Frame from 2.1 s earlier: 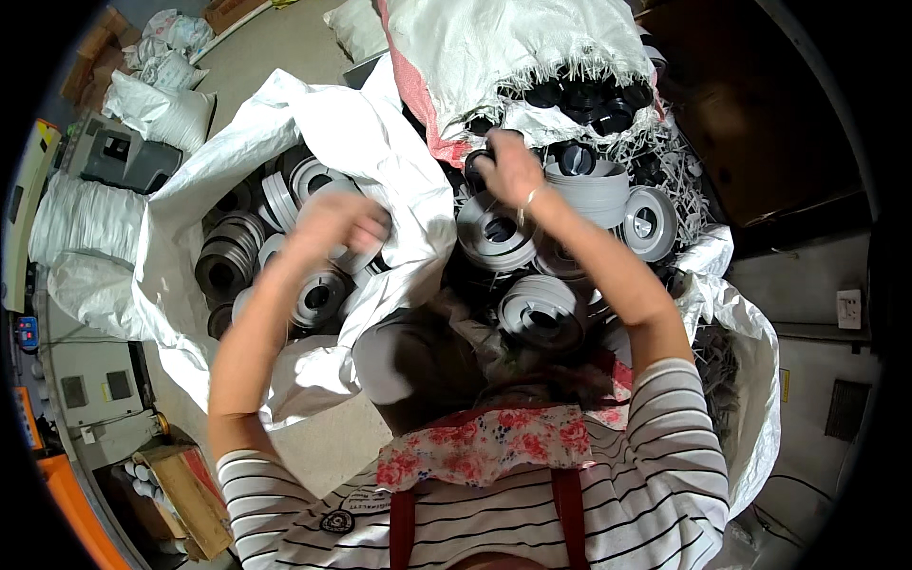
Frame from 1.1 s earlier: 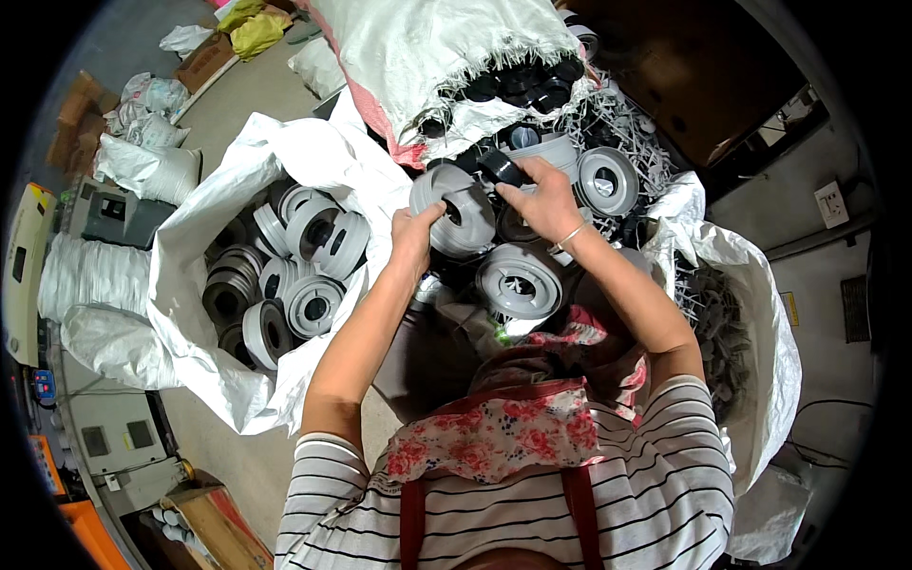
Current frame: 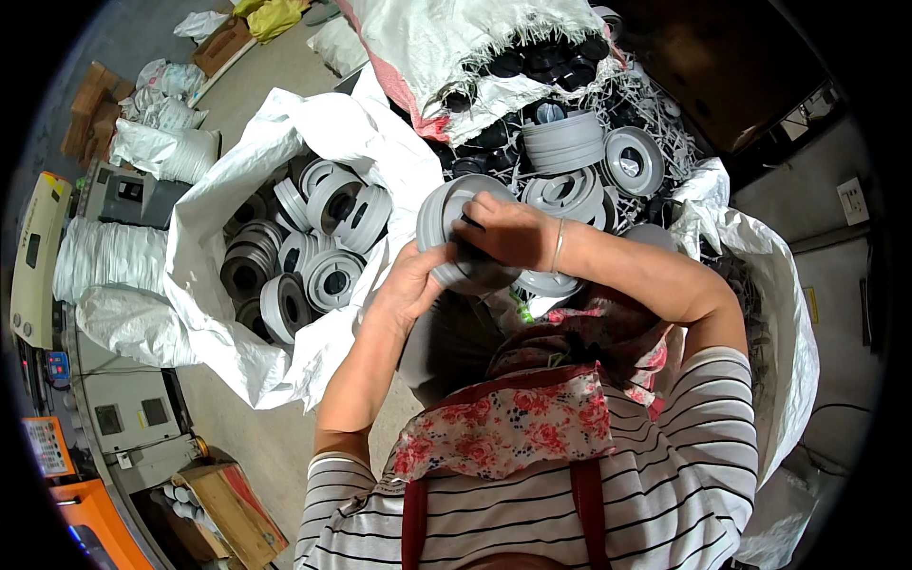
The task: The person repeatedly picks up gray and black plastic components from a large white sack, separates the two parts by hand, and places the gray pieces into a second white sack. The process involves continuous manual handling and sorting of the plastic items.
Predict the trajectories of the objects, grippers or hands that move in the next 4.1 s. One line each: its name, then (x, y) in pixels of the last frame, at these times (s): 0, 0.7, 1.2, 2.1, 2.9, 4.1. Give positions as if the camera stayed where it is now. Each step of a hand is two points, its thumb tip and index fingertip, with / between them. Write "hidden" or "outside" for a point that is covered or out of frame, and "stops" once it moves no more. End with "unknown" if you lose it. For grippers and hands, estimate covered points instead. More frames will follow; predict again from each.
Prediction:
gray plastic lid: (466, 232) (446, 208) (271, 203) stops
gray plastic lid: (563, 137) (563, 137) (534, 119) (425, 194) (467, 217) (286, 241)
gray plastic lid: (567, 160) (567, 160) (567, 160) (567, 160) (567, 160) (506, 136)
black plastic cap: (467, 237) (465, 208) (281, 221) hidden hidden hidden
black plastic cap: hidden hidden (482, 194) (490, 224) (478, 217) (287, 241)
left hand: (449, 245)/(460, 228) (461, 254)/(442, 220) (430, 218)/(428, 207) (453, 207)/(446, 201) (446, 225)/(465, 224) (432, 218)/(426, 201)
right hand: (488, 247)/(465, 229) (458, 222)/(465, 218) (530, 157)/(532, 149) (504, 234)/(500, 215) (488, 238)/(466, 192) (530, 159)/(529, 133)

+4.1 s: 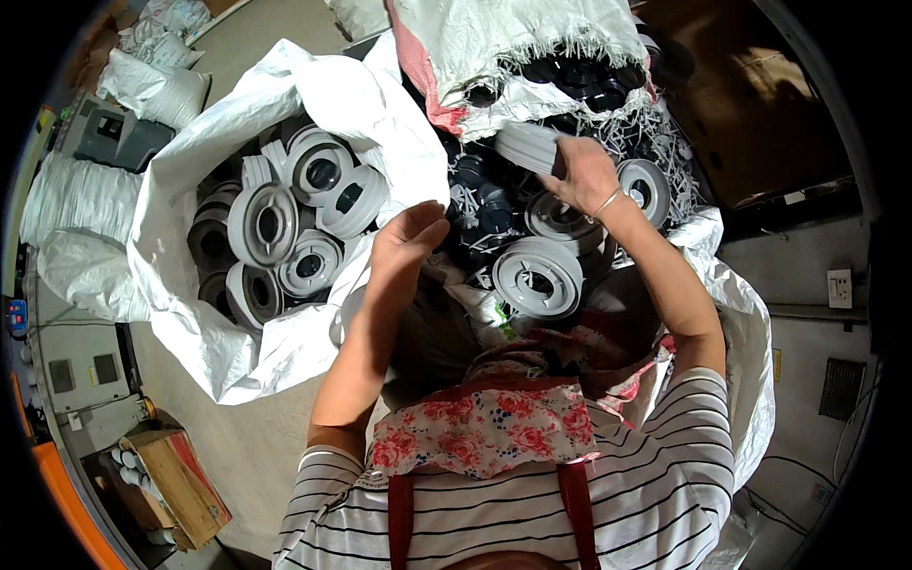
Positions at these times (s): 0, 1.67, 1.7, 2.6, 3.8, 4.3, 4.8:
gray plastic lid: (532, 148) (464, 215) (463, 214) (309, 270) stops
gray plastic lid: (537, 279) (537, 279) (537, 279) (500, 238) (472, 236) (466, 231) (277, 210)
black plastic cap: (494, 217) (481, 218) (475, 219) (310, 277) stops
black plastic cap: hidden hidden hidden hidden (486, 244) (488, 234) (283, 209)
left hand: (441, 225)/(435, 202) (475, 256)/(471, 239) (475, 258)/(471, 241) (486, 290)/(495, 229) (450, 241)/(466, 243) (486, 289)/(480, 253) (471, 282)/(443, 201)
right hand: (551, 179)/(556, 151) (494, 208)/(506, 262) (492, 216)/(502, 250) (493, 191)/(509, 201) (497, 268)/(473, 222) (481, 261)/(484, 255) (565, 203)/(578, 194)

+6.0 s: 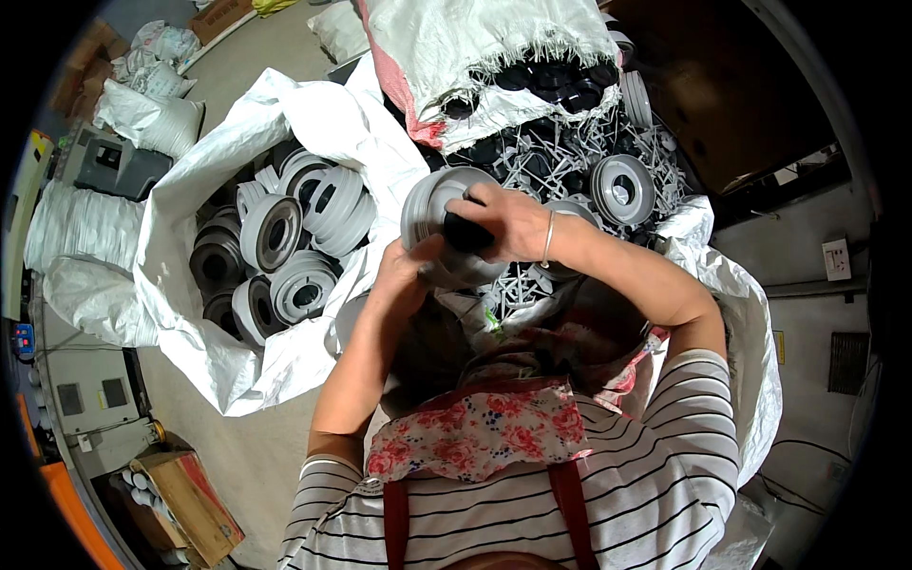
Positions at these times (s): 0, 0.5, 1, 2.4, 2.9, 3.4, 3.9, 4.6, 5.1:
gray plastic lid: (452, 225) (454, 229) (454, 240) (331, 236) stops
gray plastic lid: (570, 218) (570, 218) (570, 218) (439, 220) (462, 220) (475, 246) (475, 268) (313, 185) (332, 189)
gray plastic lid: (623, 190) (623, 190) (623, 190) (623, 190) (623, 190) (623, 190) (623, 190) (623, 190) (464, 222)
black plastic cap: (467, 228) (469, 232) (469, 248) (329, 242) stops
black plastic cap: hidden hidden hidden (470, 174) (476, 220) (490, 251) (477, 270) hidden hidden
left hand: (434, 239)/(445, 227) (460, 266)/(459, 250) (464, 280)/(467, 256) (452, 226)/(455, 223) (451, 237)/(463, 222) (453, 244)/(470, 238) (452, 261)/(467, 255) (363, 211)/(274, 190) (464, 216)/(473, 217)
right hand: (479, 252)/(454, 210) (466, 245)/(479, 253) (474, 246)/(487, 271) (484, 176)/(486, 170) (484, 243)/(469, 191) (503, 261)/(475, 239) (497, 291)/(472, 283) (556, 194)/(575, 184) (512, 246)/(514, 236)

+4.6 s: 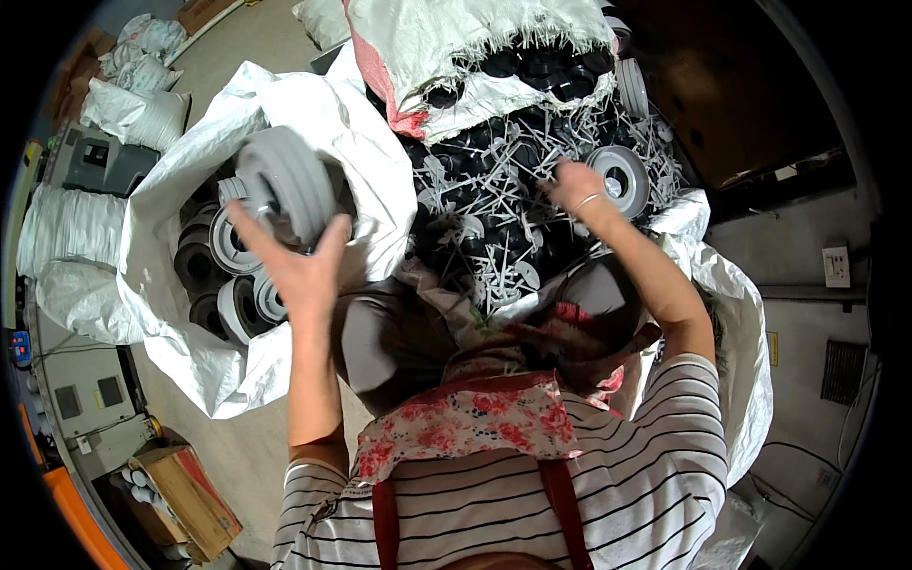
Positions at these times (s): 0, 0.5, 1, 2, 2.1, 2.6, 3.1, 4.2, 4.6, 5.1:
gray plastic lid: (286, 185) (307, 187) stops
gray plastic lid: (617, 181) (444, 215) (426, 204) (456, 222) (455, 203) (313, 236) stops
gray plastic lid: (631, 88) (631, 88) (631, 88) (631, 88) (631, 88) (628, 75) (619, 99) (442, 187) (449, 214) (444, 211)
black plastic cap: hidden hidden (545, 95) (471, 227) (470, 200) (389, 220) (311, 244) stops
black plastic cap: hidden hidden hidden hidden hidden hidden hidden (484, 152) (462, 214) (460, 212)
left hand: (330, 216)/(238, 200) (441, 213)/(451, 213) (435, 203)/(440, 194) (449, 247)/(453, 233) (466, 249)/(454, 227) (322, 204)/(284, 176) (435, 211)/(428, 185) (435, 194)/(442, 185) (430, 230)/(435, 217) (456, 250)/(447, 230)
right hand: (540, 185)/(561, 174) (493, 243)/(494, 232) (535, 107)/(541, 103) (476, 254)/(461, 204) (464, 217)/(479, 192) (616, 82)/(632, 85) (601, 110)/(610, 105) (495, 175)/(496, 144) (474, 239)/(453, 195) (462, 219)/(471, 227)

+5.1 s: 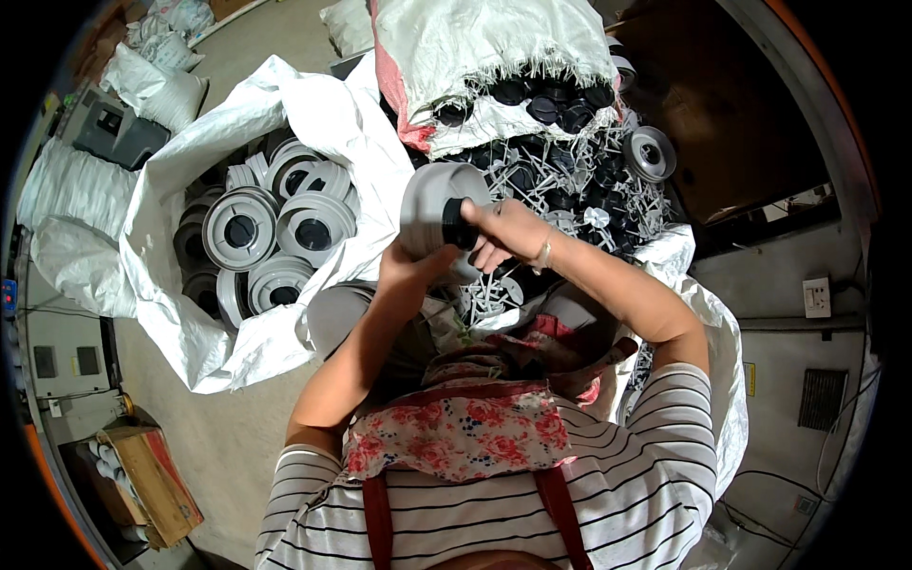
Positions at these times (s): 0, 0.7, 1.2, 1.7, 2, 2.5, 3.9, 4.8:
gray plastic lid: (445, 219) (439, 235) (289, 157) stops
gray plastic lid: (650, 152) (650, 152) (650, 152) (635, 158) (531, 194) (462, 230) (239, 209) (239, 209)
black plastic cap: (459, 222) (460, 250) hidden hidden hidden (282, 158) stops
black plastic cap: hidden hidden hidden (607, 178) (514, 280) (476, 228) (238, 207) (238, 207)
left hand: (452, 252)/(446, 234) (473, 288)/(461, 246) (413, 209)/(393, 171) (453, 224)/(452, 193) (498, 223)/(503, 217) (451, 249)/(458, 230) (399, 276)/(379, 241) (446, 288)/(444, 290)
right hand: (461, 225)/(468, 235) (469, 224)/(453, 248) (599, 200)/(602, 191) (616, 181)/(621, 183) (540, 264)/(525, 235) (482, 253)/(477, 211) (444, 263)/(452, 281) (430, 261)/(434, 251)

